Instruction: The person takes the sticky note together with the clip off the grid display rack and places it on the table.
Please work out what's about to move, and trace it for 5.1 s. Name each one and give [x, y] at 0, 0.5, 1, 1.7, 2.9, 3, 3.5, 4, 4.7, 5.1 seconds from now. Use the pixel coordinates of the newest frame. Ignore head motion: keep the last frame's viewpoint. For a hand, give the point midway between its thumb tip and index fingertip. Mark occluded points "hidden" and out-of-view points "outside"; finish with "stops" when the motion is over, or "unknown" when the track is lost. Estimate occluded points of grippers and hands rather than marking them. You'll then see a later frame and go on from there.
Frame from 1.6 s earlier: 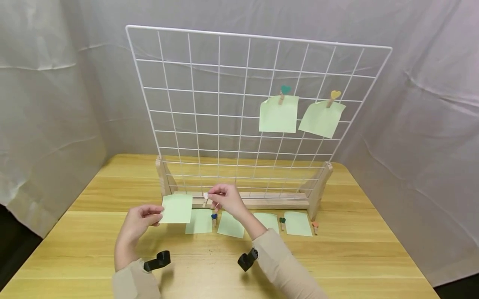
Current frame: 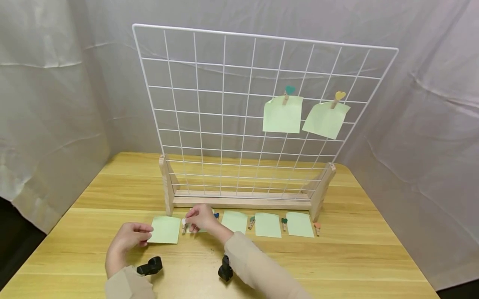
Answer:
left hand: [152, 234] [152, 234] [152, 232] [149, 230] [166, 208] [171, 205] [194, 194] [215, 187] [237, 175] [247, 162]
right hand: [187, 220] [186, 223] [186, 223] [185, 224] [202, 208] [205, 204] [218, 193] [233, 184] [253, 169] [261, 158]

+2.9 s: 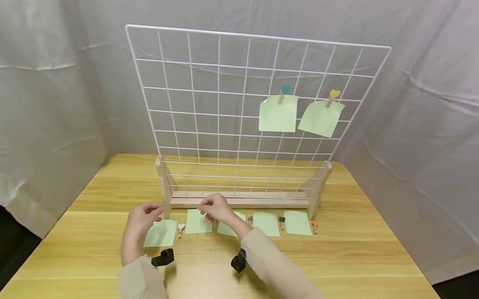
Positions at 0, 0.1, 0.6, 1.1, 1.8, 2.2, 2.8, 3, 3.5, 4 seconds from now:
left hand: [164, 209] [168, 206] [192, 194] [212, 187] [234, 175] [244, 162] [253, 150] [255, 146] [260, 135] [263, 122]
right hand: [200, 208] [203, 205] [216, 193] [230, 184] [250, 169] [258, 157] [261, 142] [264, 139] [270, 134] [284, 100]

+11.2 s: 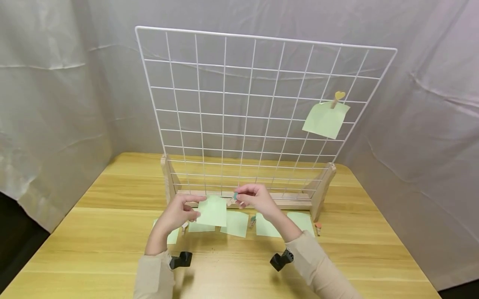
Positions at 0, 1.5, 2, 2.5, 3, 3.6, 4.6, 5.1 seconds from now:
light green sticky note: [212, 212] [200, 251] [198, 252] [200, 255] [200, 256] [210, 254] stops
teal heart clip: [233, 199] [223, 236] [222, 246] [222, 247] stops
left hand: [205, 206] [193, 239] [191, 245] [190, 247] [188, 245] [199, 227] [217, 213] [227, 210]
right hand: [236, 195] [225, 231] [223, 240] [223, 241] [223, 241] [227, 235] [242, 219] [253, 208]

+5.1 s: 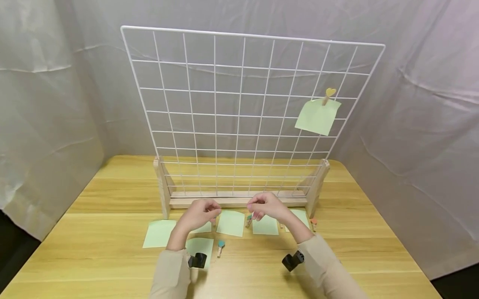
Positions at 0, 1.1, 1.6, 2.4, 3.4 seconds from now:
left hand: [223, 210] [247, 195] [256, 187] [276, 161] [296, 133]
right hand: [249, 207] [275, 185] [285, 174] [307, 147] [328, 111]

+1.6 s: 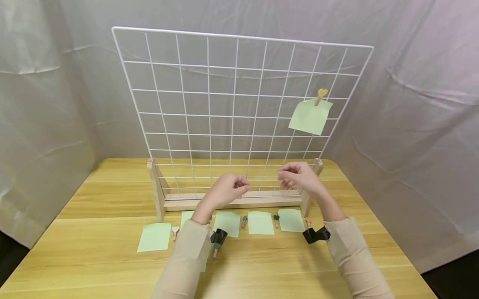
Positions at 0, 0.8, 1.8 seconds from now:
left hand: [251, 187] [270, 161] [290, 133]
right hand: [279, 174] [301, 147] [320, 111]

